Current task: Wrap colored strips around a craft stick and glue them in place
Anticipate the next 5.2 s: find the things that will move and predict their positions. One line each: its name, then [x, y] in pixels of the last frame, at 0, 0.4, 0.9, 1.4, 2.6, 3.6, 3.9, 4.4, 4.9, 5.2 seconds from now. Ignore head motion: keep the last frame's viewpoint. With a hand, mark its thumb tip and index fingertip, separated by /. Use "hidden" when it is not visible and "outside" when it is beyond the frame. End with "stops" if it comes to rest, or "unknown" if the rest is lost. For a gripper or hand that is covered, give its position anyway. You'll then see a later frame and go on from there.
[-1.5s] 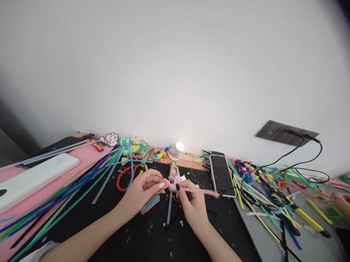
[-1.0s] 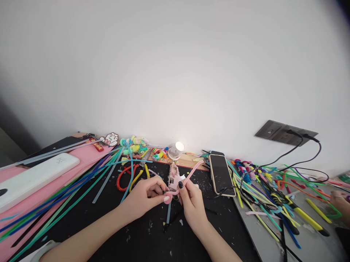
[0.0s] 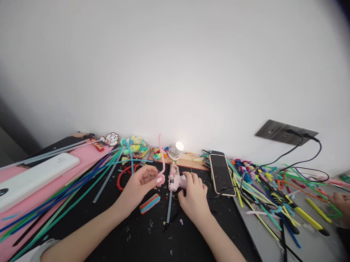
pink pipe cleaner with coiled end: [164, 165] [159, 162] [156, 160] [157, 158] [160, 160] [159, 159] [157, 158] [159, 159] [156, 157] [154, 157]
pink hot glue gun: [176, 180] [177, 181] [185, 177] hidden [183, 177] stops
left hand: [162, 177]/[158, 174] [160, 172]/[156, 173] [158, 169]/[152, 168] [156, 169]/[153, 169] [158, 172]/[154, 170] [157, 171]/[152, 169] [156, 169]/[151, 167] [157, 171]/[153, 168] [156, 168]/[151, 166] [155, 167]/[149, 166]
right hand: [186, 191]/[182, 176] [185, 190]/[182, 178] [179, 182]/[177, 179] unknown

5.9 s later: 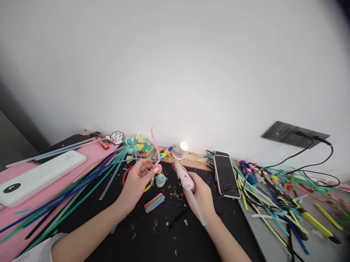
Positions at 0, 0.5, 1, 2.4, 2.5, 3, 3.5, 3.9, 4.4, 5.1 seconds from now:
pink pipe cleaner with coiled end: [159, 156] [172, 166] [184, 187] [185, 186] [186, 186] [184, 185] [180, 188] [176, 186] [172, 189] [173, 188]
left hand: [160, 166]/[154, 164] [167, 178]/[163, 174] [173, 191]/[172, 188] [173, 191]/[171, 190] [173, 191]/[170, 190] [172, 186]/[168, 184] [168, 179]/[166, 178] stops
right hand: [186, 186]/[184, 176] [188, 186]/[186, 171] [185, 181]/[186, 188] [189, 180]/[187, 188] [189, 180]/[187, 187] [187, 180]/[187, 188] [184, 187]/[182, 195] [181, 190]/[177, 196] [179, 195]/[171, 194] [179, 193]/[170, 191]

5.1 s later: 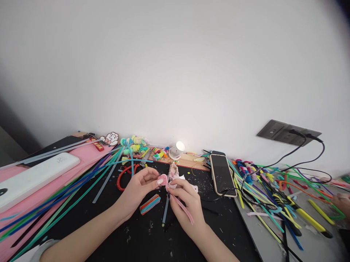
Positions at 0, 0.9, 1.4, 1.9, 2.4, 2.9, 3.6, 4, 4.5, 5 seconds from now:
left hand: [163, 179]/[159, 177] [165, 183]/[160, 181] [166, 185]/[159, 181] [165, 188]/[161, 179] [166, 189]/[166, 184] stops
right hand: [174, 194]/[165, 191] [173, 191]/[167, 195] [172, 191]/[169, 197] [171, 192]/[170, 198] [172, 191]/[171, 198] [172, 192]/[171, 198] [171, 192]/[172, 200] [170, 192]/[171, 200] [169, 191]/[168, 198] [168, 189]/[167, 194]

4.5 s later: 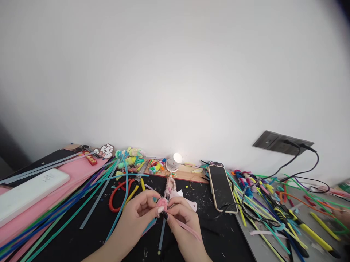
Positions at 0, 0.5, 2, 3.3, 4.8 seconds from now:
left hand: [162, 206]/[160, 201] [163, 207]/[161, 202] [162, 209]/[163, 208] [161, 209]/[163, 202] [162, 206]/[163, 209]
right hand: [165, 212]/[165, 220] [164, 211]/[163, 217] [166, 210]/[165, 214] [167, 206]/[167, 211] [172, 209]/[164, 212]

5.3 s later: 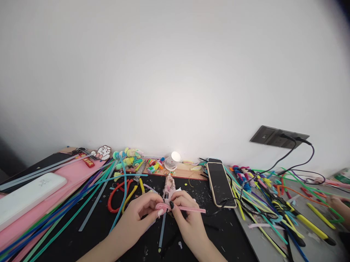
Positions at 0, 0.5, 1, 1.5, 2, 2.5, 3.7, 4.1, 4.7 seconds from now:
pink pipe cleaner with coiled end: [168, 207] [168, 210] [168, 210] [172, 210] [162, 185] [154, 177] stops
pink hot glue gun: [170, 188] [170, 188] [170, 188] [170, 188] [172, 195] hidden [182, 194] stops
left hand: [163, 208]/[163, 209] [165, 210]/[162, 213] [165, 210]/[163, 215] [166, 214]/[164, 217] [157, 193]/[155, 191] [151, 187]/[148, 187] stops
right hand: [173, 202]/[170, 214] [173, 202]/[172, 216] [173, 201]/[173, 218] [177, 198]/[174, 214] [181, 208]/[177, 191] unknown

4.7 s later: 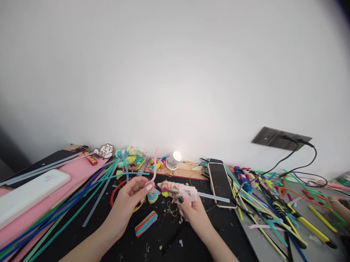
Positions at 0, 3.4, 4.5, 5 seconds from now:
pink pipe cleaner with coiled end: [155, 175] [159, 179] [161, 182] [162, 183]
pink hot glue gun: [184, 192] hidden [191, 189] [192, 189]
left hand: [154, 184]/[150, 184] [156, 186]/[152, 188] [157, 188]/[155, 190] [158, 190]/[155, 192]

